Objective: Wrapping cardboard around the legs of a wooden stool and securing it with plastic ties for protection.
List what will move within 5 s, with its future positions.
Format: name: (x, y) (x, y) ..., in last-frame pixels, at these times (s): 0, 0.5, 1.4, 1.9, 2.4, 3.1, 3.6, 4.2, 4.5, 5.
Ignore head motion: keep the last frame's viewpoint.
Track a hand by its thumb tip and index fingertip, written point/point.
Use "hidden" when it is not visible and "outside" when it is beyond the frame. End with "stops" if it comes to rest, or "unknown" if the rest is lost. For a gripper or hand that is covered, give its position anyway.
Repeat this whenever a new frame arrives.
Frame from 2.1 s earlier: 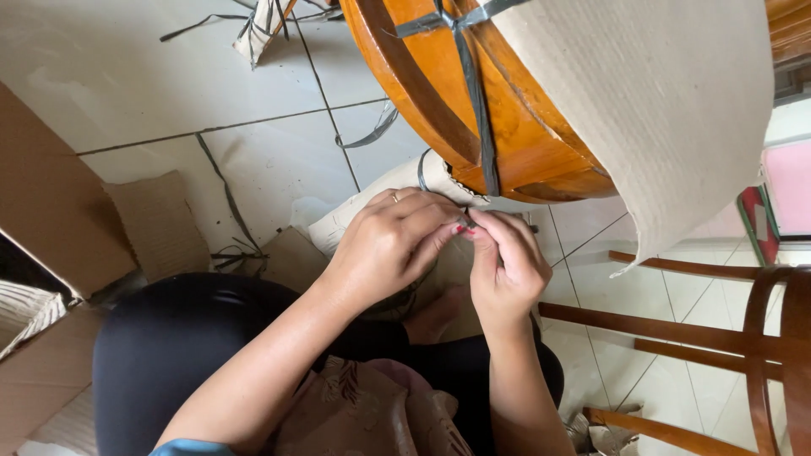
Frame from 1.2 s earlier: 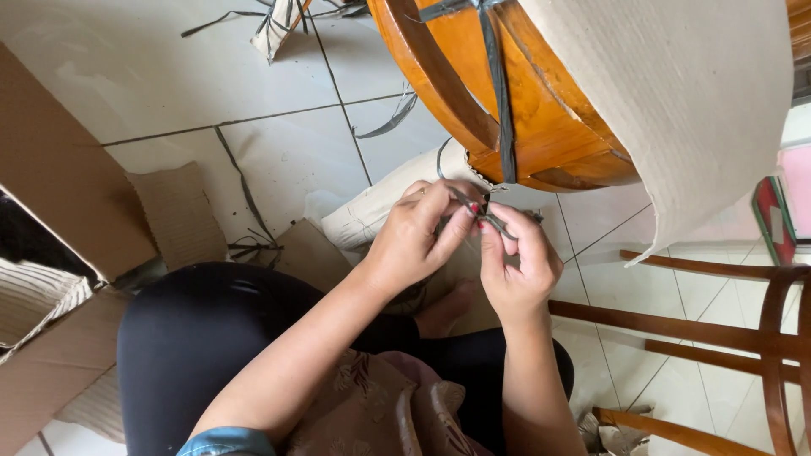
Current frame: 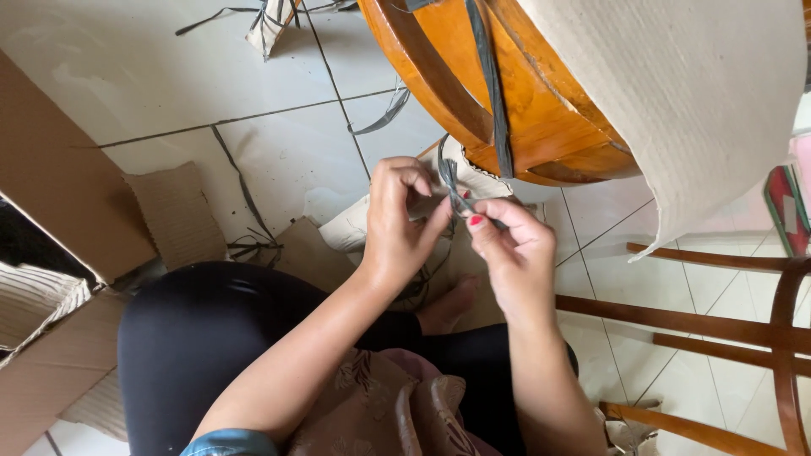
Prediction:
dark grey plastic tie: (454, 190) (456, 191) (447, 196) (468, 186) (457, 186) (489, 186) (477, 197) (463, 181) (475, 185) (466, 176)
left hand: (453, 191)/(427, 189) (459, 203)/(438, 195) (416, 178)/(439, 200) (426, 187)/(439, 218) (448, 194)/(438, 176) (487, 188)/(479, 182) (485, 193)/(468, 200) (464, 181)/(454, 187) (461, 199)/(478, 171) (463, 227)/(479, 186)
right hand: (471, 218)/(471, 213) (471, 214)/(467, 219) (451, 254)/(446, 273) (499, 190)/(490, 202) (472, 189)/(469, 199) (496, 215)/(486, 237) (488, 213)/(500, 199) (481, 200)/(480, 191) (464, 197)/(476, 193) (485, 187)/(479, 187)

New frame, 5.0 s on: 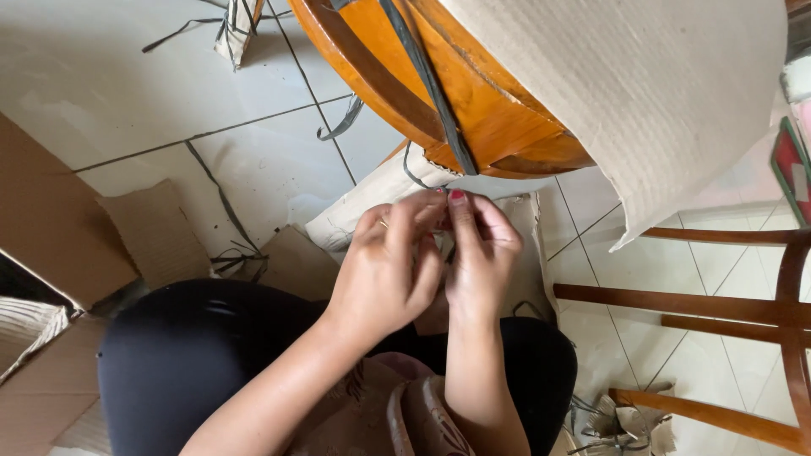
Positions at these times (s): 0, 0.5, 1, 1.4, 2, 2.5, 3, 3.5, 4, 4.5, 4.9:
dark grey plastic tie: (431, 186) (429, 193) (421, 199) (418, 200) (414, 197) (414, 263) stops
left hand: (426, 243)/(437, 199) (427, 212)/(416, 170) (419, 207)/(407, 207) (409, 189)/(400, 220) (394, 207)/(376, 218) (349, 204)/(312, 190) (333, 285)/(318, 274) (256, 272)/(232, 273) outside outside/(83, 454) (77, 353)/(81, 355)
right hand: (455, 195)/(449, 195) (455, 194)/(437, 203) (437, 212)/(438, 205) (456, 190)/(451, 196) (453, 197)/(451, 207) (432, 267)/(462, 215) (401, 447)/(388, 437) outside (327, 276)/(326, 275) (346, 286)/(340, 281) (309, 319)/(305, 308)

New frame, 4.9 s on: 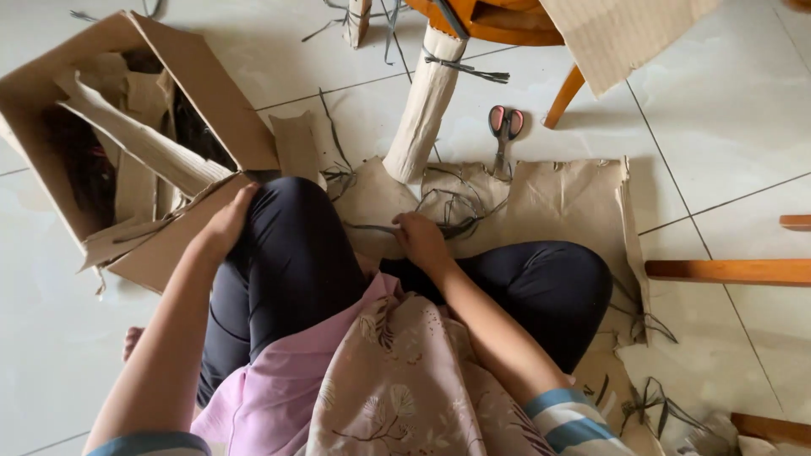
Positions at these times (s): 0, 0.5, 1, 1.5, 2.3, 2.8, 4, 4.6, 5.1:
dark grey plastic tie: (390, 228) (395, 187) (399, 160) (414, 133) (388, 101) (387, 112) (373, 105) (380, 86) (390, 122)
left hand: (261, 178)/(258, 203) (378, 213)/(363, 191) (398, 153)/(405, 160) (382, 128)/(397, 139) (375, 110)/(392, 121) (405, 166)/(405, 165) (410, 161)/(418, 157) (416, 137)/(413, 123) (418, 168)/(425, 179)
right hand: (397, 229)/(395, 223) (409, 216)/(412, 210) (465, 216)/(460, 210) (518, 167)/(520, 159) (452, 153)/(448, 154) (424, 183)/(422, 176) (412, 158)/(420, 157) (406, 153)/(403, 153) (419, 170)/(418, 176)

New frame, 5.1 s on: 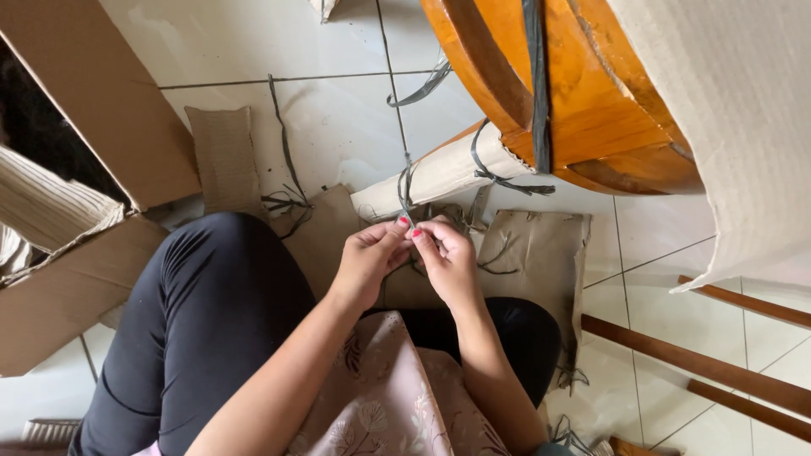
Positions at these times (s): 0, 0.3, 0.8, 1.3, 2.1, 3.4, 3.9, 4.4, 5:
dark grey plastic tie: (407, 208) (405, 207) (406, 197) (421, 193) stops
left hand: (408, 219)/(411, 224) (375, 202)/(393, 204) (349, 142)/(358, 146) (359, 150)/(368, 150) (429, 204)/(434, 209) (436, 211)/(427, 205) (424, 214)/(416, 205) (420, 215)/(417, 205) (411, 205)/(415, 192)
right hand: (413, 230)/(409, 233) (422, 223)/(425, 223) (411, 246)/(417, 255) (442, 193)/(447, 197) (450, 202)/(458, 213) (447, 222)/(442, 216) (432, 207)/(428, 203) (425, 207)/(424, 203) (431, 203)/(424, 201)

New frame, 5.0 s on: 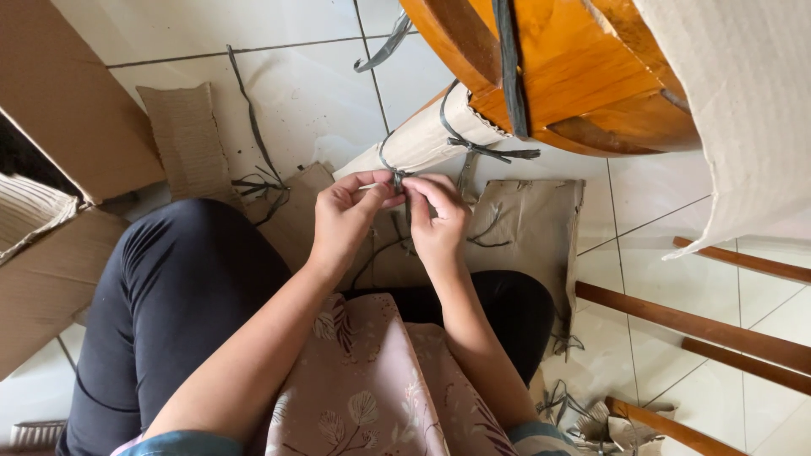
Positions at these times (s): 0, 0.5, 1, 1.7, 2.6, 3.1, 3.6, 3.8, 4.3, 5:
thin dark grey plastic tie: hidden hidden hidden hidden (427, 218) (395, 230) (405, 231) (413, 208) (411, 191) (366, 154)
left hand: (388, 186)/(392, 171) (401, 190)/(396, 183) (393, 186)/(388, 184) (367, 159)/(380, 165) (388, 296)/(374, 288) (370, 263)/(363, 259) (384, 235)/(388, 246) (347, 200)/(355, 207) (375, 186)/(354, 149) (334, 145)/(341, 128)
right hand: (409, 183)/(401, 181) (415, 190)/(424, 183) (412, 209)/(410, 206) (446, 163)/(443, 168) (397, 239)/(398, 235) (391, 258)/(378, 227) (416, 236)/(417, 234) (462, 228)/(467, 226) (465, 208)/(466, 208) (419, 182)/(426, 184)

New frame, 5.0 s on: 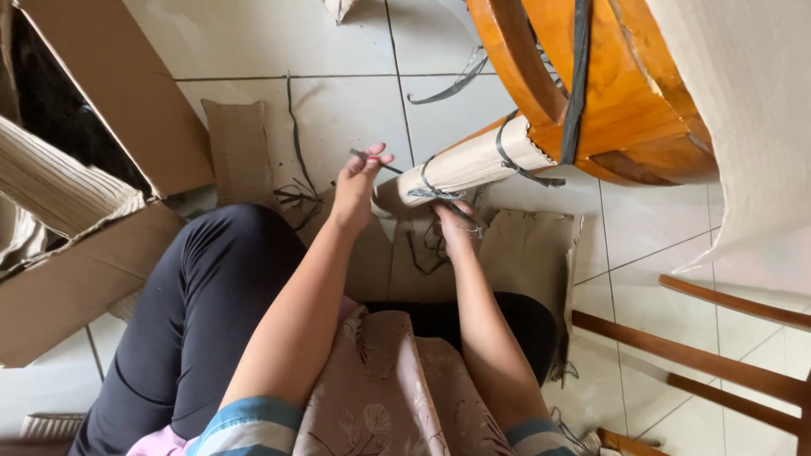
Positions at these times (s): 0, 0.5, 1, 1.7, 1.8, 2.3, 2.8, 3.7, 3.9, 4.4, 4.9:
thin dark grey plastic tie: (395, 171) (383, 192) (394, 217) (394, 225) (395, 222) (400, 214) (389, 208) (389, 198) (386, 201) (395, 204) (394, 201)
left hand: (374, 160)/(379, 145) (371, 210)/(372, 209) (401, 246)/(402, 249) (398, 210)/(388, 212) (399, 209)/(385, 207) (399, 220)/(396, 204) (375, 213)/(380, 210) (333, 171)/(344, 175) (361, 188)/(363, 197) (393, 206)/(387, 206) (391, 213)/(385, 211)
right hand: (437, 200)/(443, 203) (417, 216)/(414, 206) (408, 222)/(399, 220) (397, 243)/(399, 237) (403, 236)/(402, 231) (411, 224)/(411, 223) (414, 231)/(413, 219) (437, 230)/(425, 217) (426, 249)/(433, 236) (412, 217)/(418, 196) (412, 201)/(411, 206)

